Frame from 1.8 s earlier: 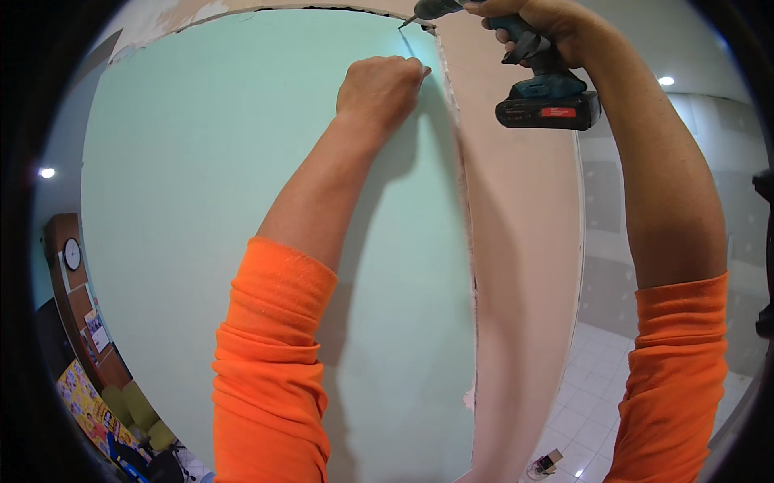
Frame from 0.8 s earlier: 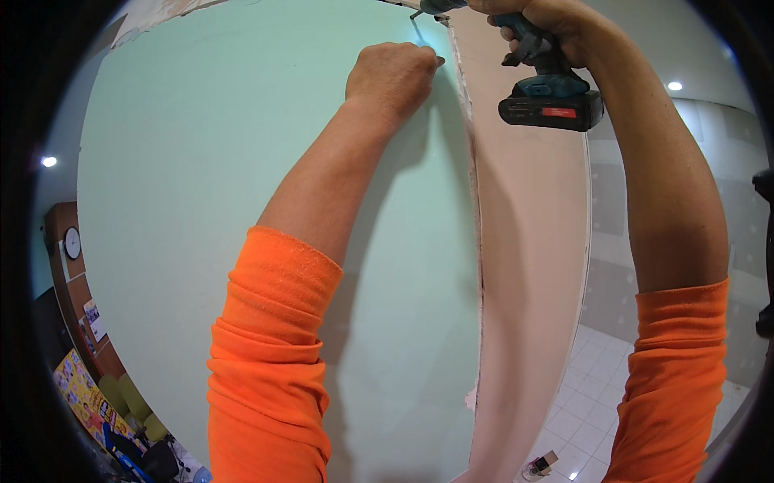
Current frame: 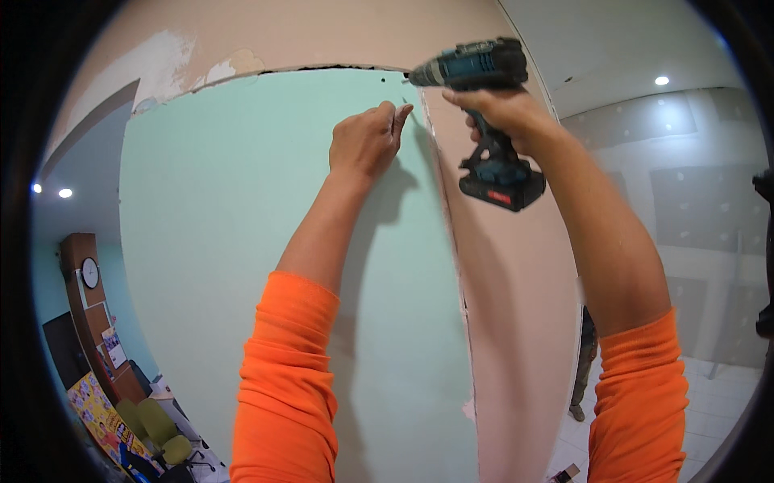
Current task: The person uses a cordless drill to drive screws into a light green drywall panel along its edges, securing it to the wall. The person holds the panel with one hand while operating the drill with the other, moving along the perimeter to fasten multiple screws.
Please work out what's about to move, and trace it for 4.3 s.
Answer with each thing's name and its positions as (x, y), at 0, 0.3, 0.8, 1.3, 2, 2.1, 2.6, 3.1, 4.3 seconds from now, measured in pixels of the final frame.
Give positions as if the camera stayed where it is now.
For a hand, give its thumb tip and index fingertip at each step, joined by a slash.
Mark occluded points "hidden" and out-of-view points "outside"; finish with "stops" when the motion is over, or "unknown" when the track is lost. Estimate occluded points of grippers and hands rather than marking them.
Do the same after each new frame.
blue and black cordless drill: (486, 82) (537, 215) (528, 384) (527, 392) (519, 388) (516, 385) (506, 384) (501, 379) (471, 22)
left hand: (409, 109)/(383, 128) (402, 106)/(380, 131) (396, 120)/(385, 135) (413, 91)/(410, 82) (409, 116)/(411, 106) (406, 122)/(409, 111) (420, 141)/(413, 146) (414, 139)/(406, 150) (415, 145)/(405, 155)
right hand: (444, 98)/(464, 105) (502, 230)/(512, 242) (497, 401)/(504, 394) (491, 401)/(495, 402) (487, 402)/(494, 397) (488, 400)/(493, 396) (477, 392)/(479, 392) (470, 395)/(474, 389) (428, 54)/(452, 61)

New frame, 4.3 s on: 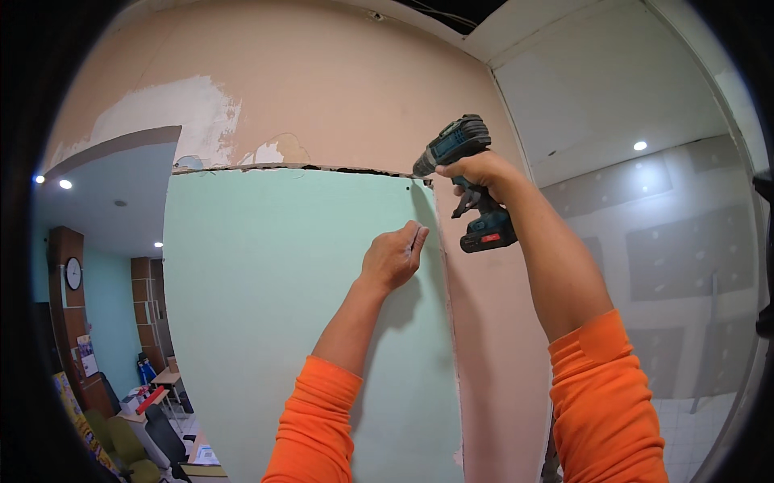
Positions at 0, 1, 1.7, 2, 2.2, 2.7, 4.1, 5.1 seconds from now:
blue and black cordless drill: (466, 151) (477, 165) (521, 316) (511, 318) (507, 314) (500, 316) (508, 231) (508, 223)
black drywall screw: hidden hidden (428, 232) (430, 236) (430, 236) (430, 239) (426, 202) (421, 203)
left hand: (424, 231)/(416, 237) (423, 228)/(424, 235) (425, 232)/(434, 233) (424, 230)/(433, 234) (426, 230)/(436, 235) (426, 231)/(433, 238) (445, 247)/(446, 234) (449, 248)/(448, 243)
right hand: (438, 172)/(451, 176) (443, 183)/(455, 185) (490, 322)/(493, 330) (476, 319)/(479, 321) (475, 316)/(476, 321) (466, 323)/(470, 316) (476, 200)/(485, 211) (470, 197)/(484, 207)

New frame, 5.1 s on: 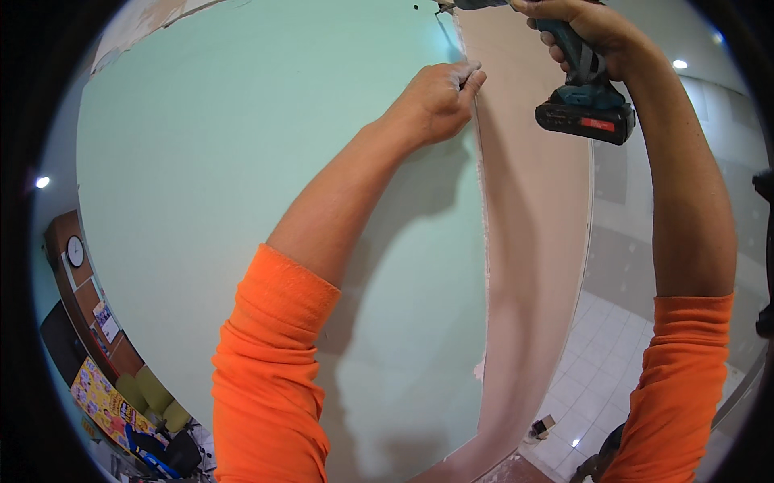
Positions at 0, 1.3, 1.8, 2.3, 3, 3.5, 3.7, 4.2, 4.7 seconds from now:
left hand: (482, 80)/(477, 78) (490, 70)/(481, 86) (493, 69)/(479, 89) (493, 68)/(479, 89) (492, 68)/(481, 86) (490, 67)/(481, 84) (489, 65)/(479, 84) (489, 66)/(476, 88) (495, 60)/(480, 85)

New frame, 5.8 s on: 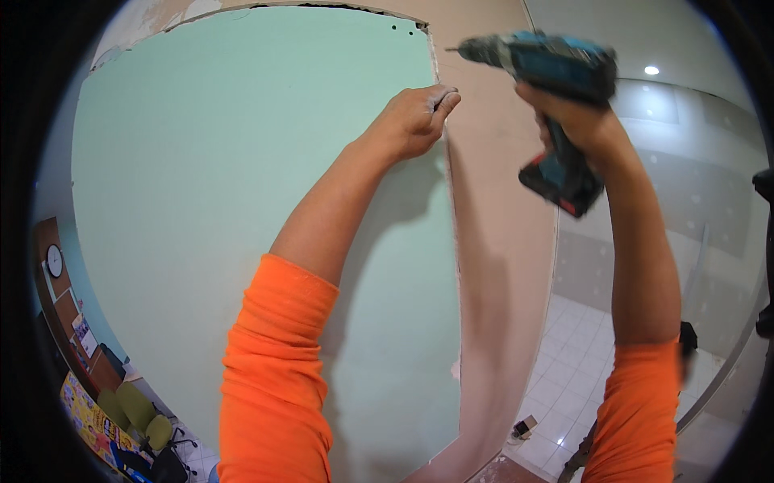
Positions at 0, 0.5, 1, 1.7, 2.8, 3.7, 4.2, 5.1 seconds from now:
blue and black cordless drill: (554, 78) (600, 247) (617, 198) (498, 49) (504, 51) stops
left hand: (459, 96)/(445, 107) (447, 92)/(441, 104) (450, 129)/(446, 130) (442, 119)/(444, 118) (448, 122)/(449, 119) stops
right hand: (520, 98)/(536, 112) (580, 250)/(567, 246) (592, 198)/(577, 203) (459, 22)/(468, 42) (470, 27)/(476, 47) stops

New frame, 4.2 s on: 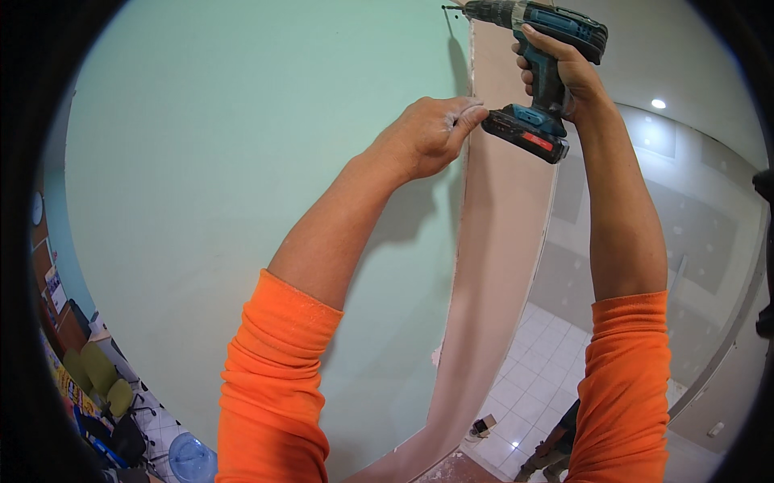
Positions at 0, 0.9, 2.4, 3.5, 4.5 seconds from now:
right hand: (521, 30)/(517, 47) (522, 29)/(518, 47) (524, 29)/(520, 48) (515, 28)/(519, 46) (507, 42)/(517, 50)

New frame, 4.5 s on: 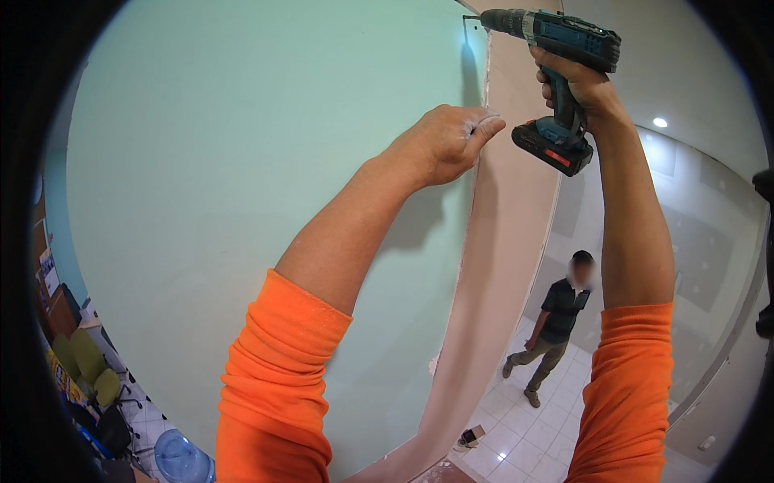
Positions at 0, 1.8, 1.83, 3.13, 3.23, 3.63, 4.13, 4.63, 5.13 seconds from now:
blue and black cordless drill: (565, 58) (606, 59) (608, 64) (571, 314) (574, 311) (593, 308) (596, 324) (593, 344) (581, 345)
black drywall screw: hidden hidden hidden hidden hidden hidden hidden (515, 177) (529, 192)
left hand: (500, 123)/(493, 123) (519, 74)/(510, 107) (513, 65)/(505, 105) (502, 133)/(467, 188) (497, 147)/(466, 202) (496, 142)/(480, 192) (531, 194)/(517, 226) (522, 149)/(516, 179) (530, 153)/(530, 187)
right hand: (531, 53)/(539, 62) (579, 54)/(574, 61) (575, 63)/(573, 66) (536, 328)/(538, 322) (539, 324)/(540, 322) (562, 317)/(556, 304) (577, 325)/(560, 308) (554, 348)/(557, 319) (541, 352)/(547, 322)

